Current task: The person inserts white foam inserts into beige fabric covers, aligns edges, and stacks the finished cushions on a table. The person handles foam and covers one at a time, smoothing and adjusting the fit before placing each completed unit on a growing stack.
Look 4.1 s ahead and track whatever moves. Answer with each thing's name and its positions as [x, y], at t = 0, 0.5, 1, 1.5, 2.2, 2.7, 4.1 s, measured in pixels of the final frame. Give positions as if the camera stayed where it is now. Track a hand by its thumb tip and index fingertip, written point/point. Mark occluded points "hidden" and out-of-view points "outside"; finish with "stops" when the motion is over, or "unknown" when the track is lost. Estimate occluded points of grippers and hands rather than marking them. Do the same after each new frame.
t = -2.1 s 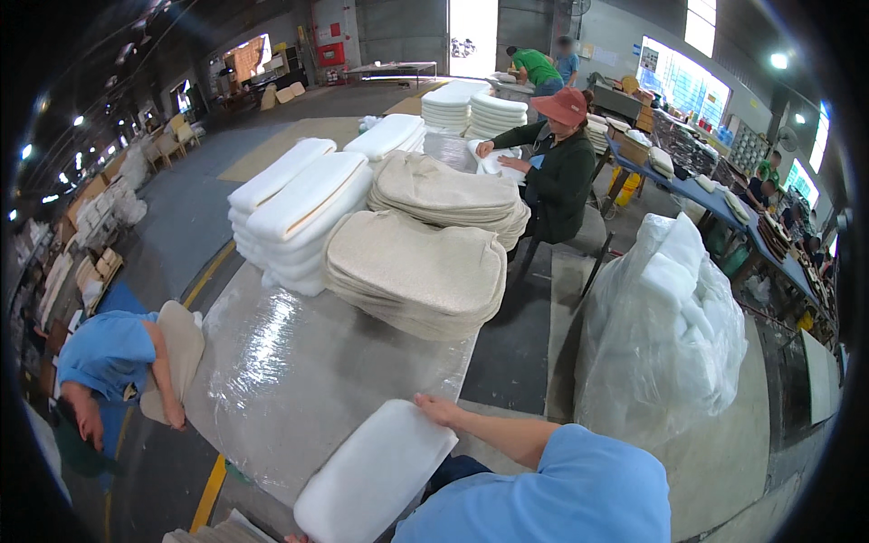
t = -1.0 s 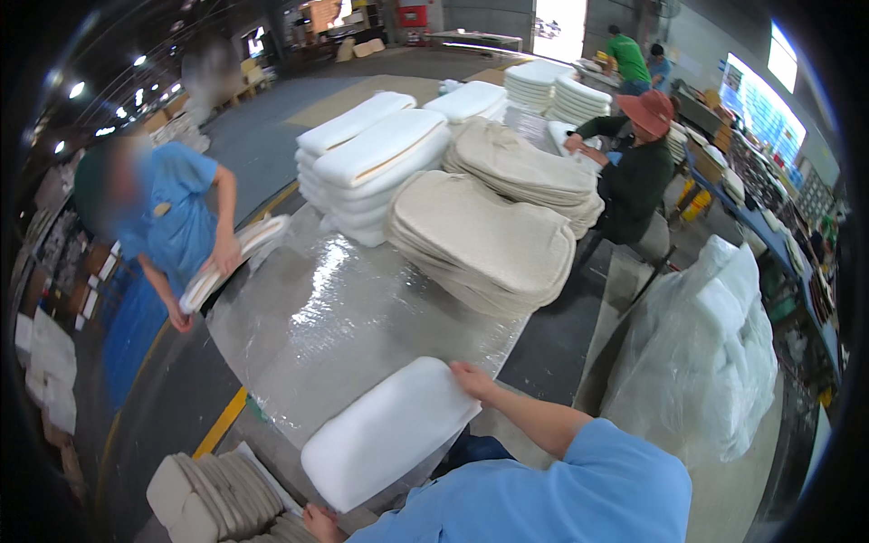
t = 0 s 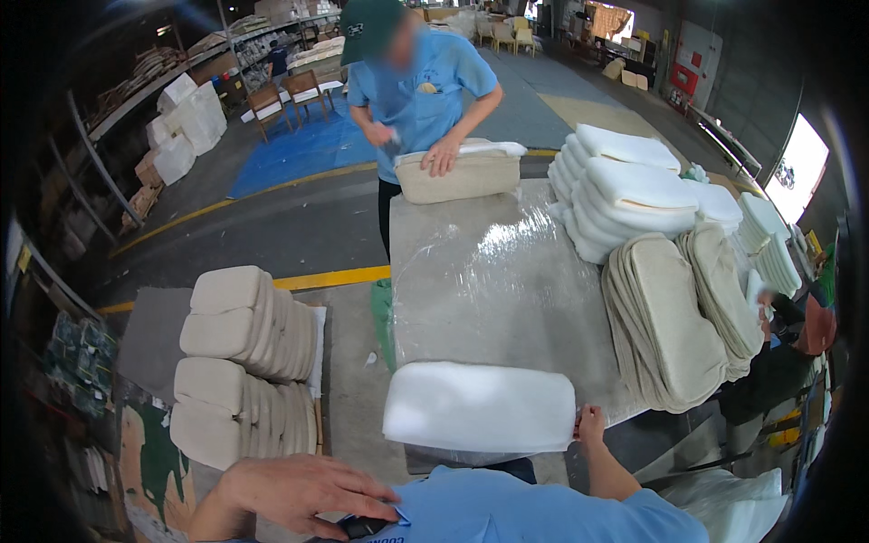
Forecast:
white foam insert: [479, 407] [479, 393] [438, 428] [475, 418] [472, 405] [482, 400] [472, 445]
left hand: [350, 539]/[401, 518] outside/[439, 519] outside/[376, 528] [424, 528]/[408, 506] [378, 377]/[371, 371] [358, 366]/[382, 371] [416, 451]/[435, 426]
right hand: [584, 401]/[581, 406] [555, 394]/[553, 389] [459, 418]/[453, 407] [533, 405]/[523, 397] [576, 381]/[567, 386] [608, 403]/[580, 395] [561, 422]/[558, 430]

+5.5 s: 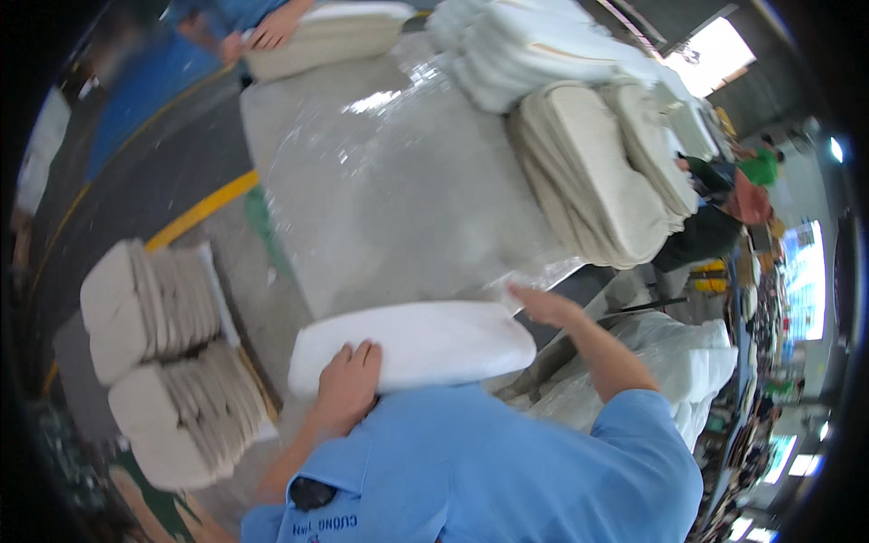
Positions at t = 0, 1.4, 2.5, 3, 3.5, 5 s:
white foam insert: [414, 346] [408, 337] [377, 394] [334, 399] [353, 371] [376, 507]
beige fabric cover: [607, 170] [620, 151] [407, 257] [319, 301] [324, 301] [358, 254]
left hand: [365, 387]/[372, 351] [359, 382]/[361, 344] [314, 295]/[324, 274] [309, 314]/[305, 334] [322, 311]/[319, 330] [344, 304]/[357, 265]
right hand: [505, 283]/[501, 290] [637, 144]/[632, 149] [561, 224]/[547, 219] [395, 382]/[368, 336] [424, 351]/[408, 308] [421, 220]/[406, 203]

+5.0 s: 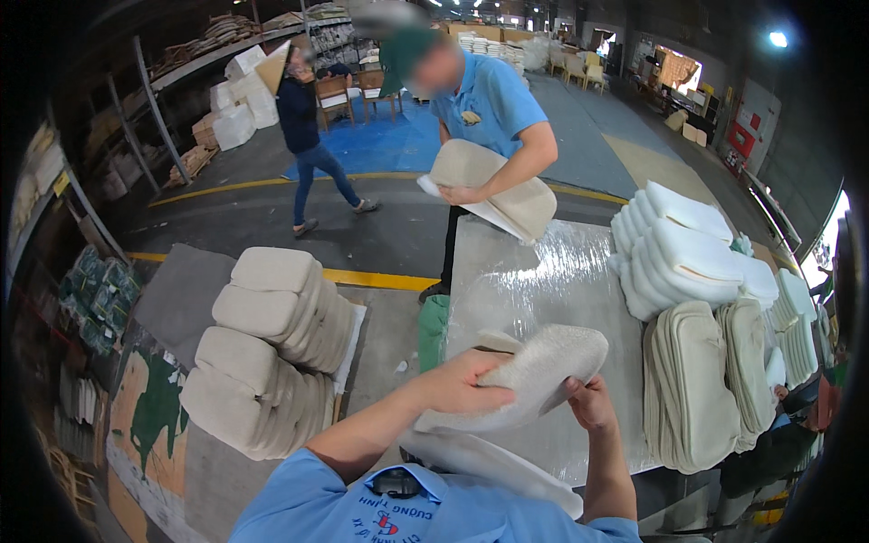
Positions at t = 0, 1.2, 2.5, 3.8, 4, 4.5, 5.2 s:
white foam insert: [492, 462] [492, 462] [492, 462] [492, 462] [492, 462] [492, 462] [362, 429]
beige fabric cover: [530, 376] [528, 398] [539, 452] [512, 467] [502, 466] [482, 441] [469, 430]
left hand: [508, 397]/[524, 382] [496, 379]/[530, 377] [463, 428]/[470, 430] [439, 459]/[462, 448] [422, 457]/[443, 446] [406, 440]/[421, 437] [409, 433]/[426, 436]
right hand: [565, 380]/[561, 366] [569, 376]/[564, 367] [462, 411]/[470, 420] [442, 445]/[443, 447] [426, 445]/[436, 454] [414, 423]/[419, 424] [406, 409]/[414, 419]

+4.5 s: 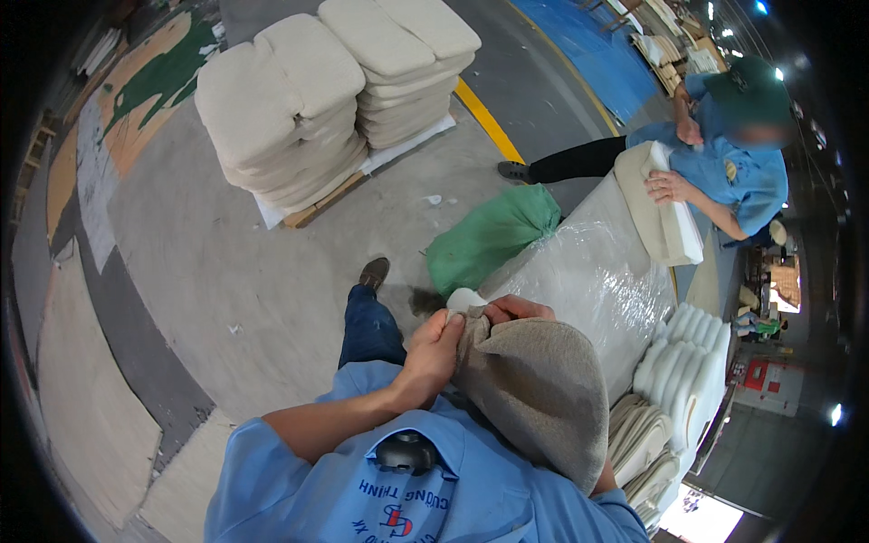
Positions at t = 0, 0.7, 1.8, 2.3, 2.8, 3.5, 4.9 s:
white foam insert: [466, 301] [462, 294] [460, 295] hidden hidden [464, 412] [481, 438]
beige fabric cover: [536, 390] [527, 364] [519, 355] [527, 358] [525, 365] [486, 399] [481, 473]
left hand: [458, 316]/[471, 324] [454, 304]/[462, 319] [459, 307]/[460, 302] [464, 331]/[489, 297] [462, 324]/[487, 309] [439, 316]/[463, 316] [509, 479]/[507, 491]
right hand: [488, 310]/[486, 313] [496, 290]/[483, 301] [505, 271]/[483, 284] [582, 288]/[541, 290] [554, 449]/[567, 432] [512, 513]/[529, 503] [488, 483]/[508, 467]

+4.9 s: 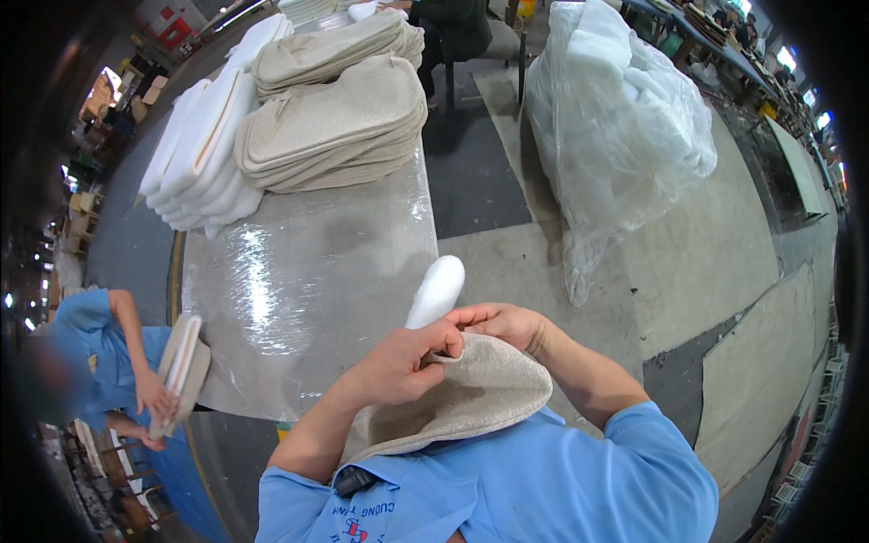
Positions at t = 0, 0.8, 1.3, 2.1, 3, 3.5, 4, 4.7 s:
beige fabric cover: [462, 394] [428, 382] [423, 381] [426, 381] [415, 382] [412, 378] [406, 365] [415, 333]
left hand: [440, 371]/[451, 358] [434, 354]/[426, 347] [450, 307]/[455, 321] [451, 334]/[458, 329] [462, 327]/[448, 335] [467, 325]/[457, 327] [462, 307]/[460, 298] [461, 270]/[463, 270]
right hand: [464, 336]/[434, 331] [467, 340]/[479, 343] [459, 340]/[473, 334] [468, 350]/[457, 326] [476, 329]/[467, 331] [466, 333]/[461, 337] [467, 315]/[470, 315] [468, 276]/[464, 283]

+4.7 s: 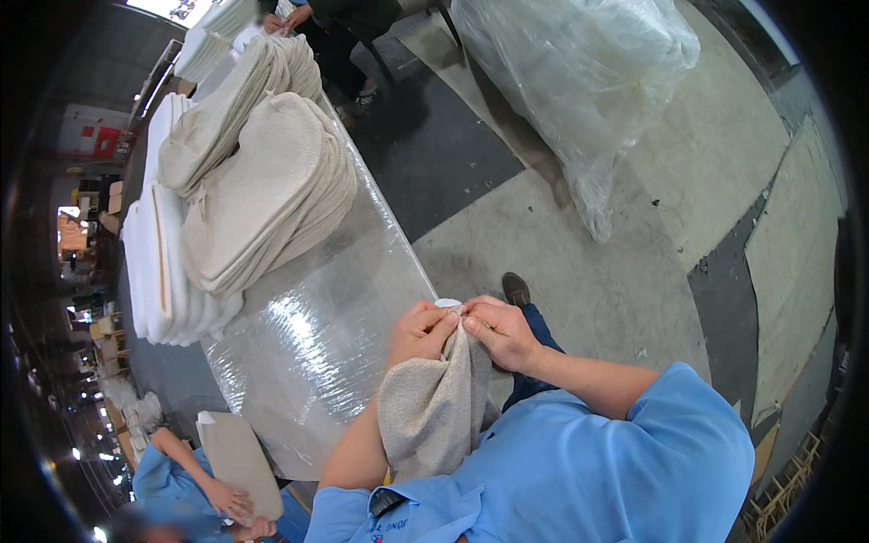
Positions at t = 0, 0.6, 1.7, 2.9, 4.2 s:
white foam insert: [447, 304] hidden [449, 339] [439, 354] [280, 395]
beige fabric cover: [432, 405] [424, 390] [458, 407] [469, 392] [334, 403]
left hand: [456, 318]/[460, 311] [442, 299]/[449, 305] [437, 367]/[437, 375] [426, 418]/[432, 415] [298, 406]/[309, 382]
right hand: [467, 323]/[465, 325] [454, 310]/[449, 318] [481, 311]/[471, 309] [468, 305]/[452, 297] [353, 432]/[320, 398]

